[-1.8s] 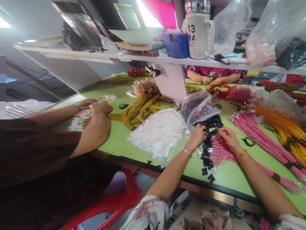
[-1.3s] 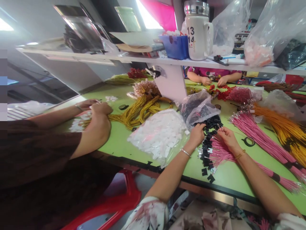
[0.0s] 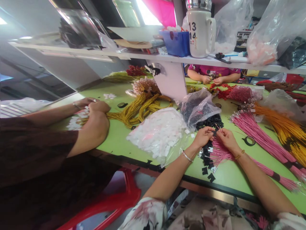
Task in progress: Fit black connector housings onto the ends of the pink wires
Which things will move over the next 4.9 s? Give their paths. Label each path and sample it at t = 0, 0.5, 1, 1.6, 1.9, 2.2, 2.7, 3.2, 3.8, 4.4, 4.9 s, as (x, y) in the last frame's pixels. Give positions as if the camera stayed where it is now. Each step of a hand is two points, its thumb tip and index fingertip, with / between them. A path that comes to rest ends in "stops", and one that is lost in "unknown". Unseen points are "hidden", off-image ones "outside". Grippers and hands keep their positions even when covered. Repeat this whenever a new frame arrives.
small black connector housing: hidden hidden (206, 130) (213, 132) (213, 133) (213, 132) (214, 134) hidden hidden hidden hidden
small black connector housing: hidden hidden hidden hidden hidden hidden hidden hidden (204, 124) (208, 128) (212, 132)
left hand: (215, 133)/(215, 131) (206, 132)/(208, 129) (203, 136)/(207, 133) (214, 131)/(212, 129) (215, 132)/(212, 131) (215, 134)/(212, 132) (214, 137)/(213, 134) (203, 131)/(205, 128) (204, 132)/(205, 123) (206, 129)/(209, 127) (212, 134)/(210, 130)
right hand: (216, 132)/(219, 136) (221, 130)/(223, 127) (219, 131)/(220, 133) (218, 132)/(219, 135) (218, 132)/(219, 136) (217, 134)/(219, 137) (216, 134)/(218, 138) (220, 128)/(221, 128) (217, 129)/(218, 131) (217, 129)/(218, 131) (217, 132)/(219, 136)

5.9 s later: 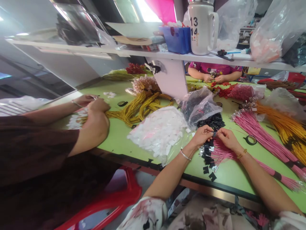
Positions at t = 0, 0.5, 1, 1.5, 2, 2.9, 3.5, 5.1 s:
bundle of pink wires: (225, 152) (230, 152) (236, 154) (228, 149) (224, 152) (226, 151) (227, 152) (225, 153)
left hand: (214, 134)/(213, 132) (210, 128)/(208, 127) (207, 125)/(206, 124) (204, 121)/(204, 123) (207, 125)/(206, 126) (204, 135)/(202, 130) (207, 153)/(212, 152) (196, 118)/(199, 114)
right hand: (216, 133)/(218, 137) (237, 158)/(237, 154) (241, 161)/(234, 154) (234, 155)/(227, 141) (216, 144)/(216, 139) (216, 136)/(218, 136) (214, 134)/(217, 135) (210, 135)/(210, 136)

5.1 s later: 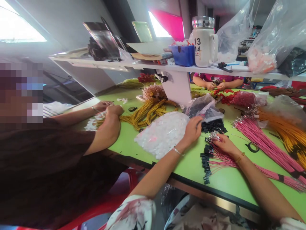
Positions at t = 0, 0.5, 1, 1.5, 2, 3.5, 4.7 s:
left hand: (199, 124)/(202, 119) (191, 104)/(189, 105) (191, 87)/(191, 90) (198, 126)/(196, 114) (181, 138)/(183, 129) (212, 143)/(212, 138) (214, 145)/(215, 143)
right hand: (212, 141)/(212, 142) (212, 142)/(210, 142) (212, 142)/(212, 142) (212, 142)/(211, 141) (213, 141)/(213, 141) (216, 143)/(218, 143) (219, 146)/(217, 147)

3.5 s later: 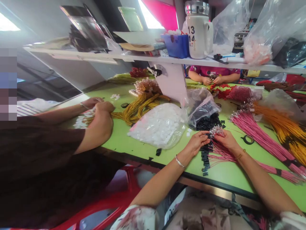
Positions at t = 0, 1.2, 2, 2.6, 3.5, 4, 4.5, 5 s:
small black connector housing: hidden hidden (203, 134) (204, 138) (210, 135) (211, 137) hidden hidden
left hand: (209, 136)/(209, 133) (210, 139)/(211, 137) (204, 139)/(205, 137) (202, 144)/(205, 140) (211, 137)/(212, 133) (213, 138)/(213, 135) (206, 139)/(209, 138) (204, 136)/(206, 134)
right hand: (213, 136)/(215, 137) (215, 140)/(214, 141) (215, 134)/(218, 135) (214, 136)/(214, 137) (215, 137)/(214, 137) (216, 138)/(215, 139) (218, 131)/(220, 132) (216, 134)/(216, 134)

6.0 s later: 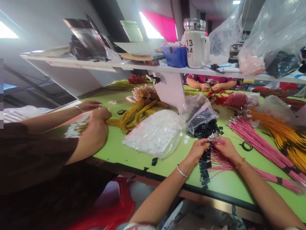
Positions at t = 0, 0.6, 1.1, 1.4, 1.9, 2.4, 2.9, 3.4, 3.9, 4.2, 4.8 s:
small black connector housing: (210, 142) (215, 163) hidden hidden hidden hidden hidden hidden hidden hidden hidden
small black connector housing: hidden hidden hidden (203, 133) (210, 137) (209, 138) (208, 138) (211, 141) (212, 145) (209, 151) hidden
left hand: (211, 144)/(212, 141) (214, 162)/(220, 161) (204, 139)/(203, 136) (202, 137)/(205, 137) (210, 140)/(208, 134) (208, 141)/(207, 135) (209, 141)/(208, 136) (213, 144)/(211, 141) (214, 150)/(215, 148) (207, 149)/(210, 151) (200, 140)/(203, 140)
right hand: (214, 144)/(214, 144) (225, 132)/(224, 133) (219, 137)/(221, 139) (217, 139)/(219, 143) (216, 140)/(218, 143) (216, 141)/(219, 144) (215, 143)/(215, 143) (215, 142)/(218, 145) (216, 139)/(219, 143) (221, 135)/(222, 136) (217, 139)/(219, 141)

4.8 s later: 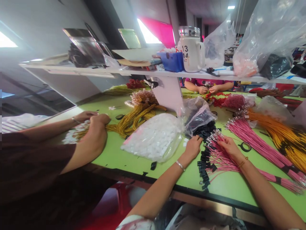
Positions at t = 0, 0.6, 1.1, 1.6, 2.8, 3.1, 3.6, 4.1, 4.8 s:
small black connector housing: (201, 138) (208, 140) (210, 145) (212, 149) hidden hidden hidden hidden hidden
small black connector housing: hidden hidden hidden hidden (207, 139) (209, 141) (210, 143) (211, 146) hidden
left hand: (199, 143)/(202, 142) (206, 140)/(208, 138) (211, 145)/(211, 143) (213, 148)/(213, 149) (207, 142)/(207, 138) (210, 144)/(209, 139) (211, 148)/(211, 141) (212, 147)/(213, 143) (201, 142)/(202, 139)
right hand: (216, 141)/(218, 143) (215, 142)/(216, 145) (215, 146)/(219, 149) (215, 148)/(216, 150) (214, 142)/(214, 143) (213, 144)/(212, 142) (214, 143)/(218, 147) (213, 145)/(213, 148) (213, 142)/(216, 143)

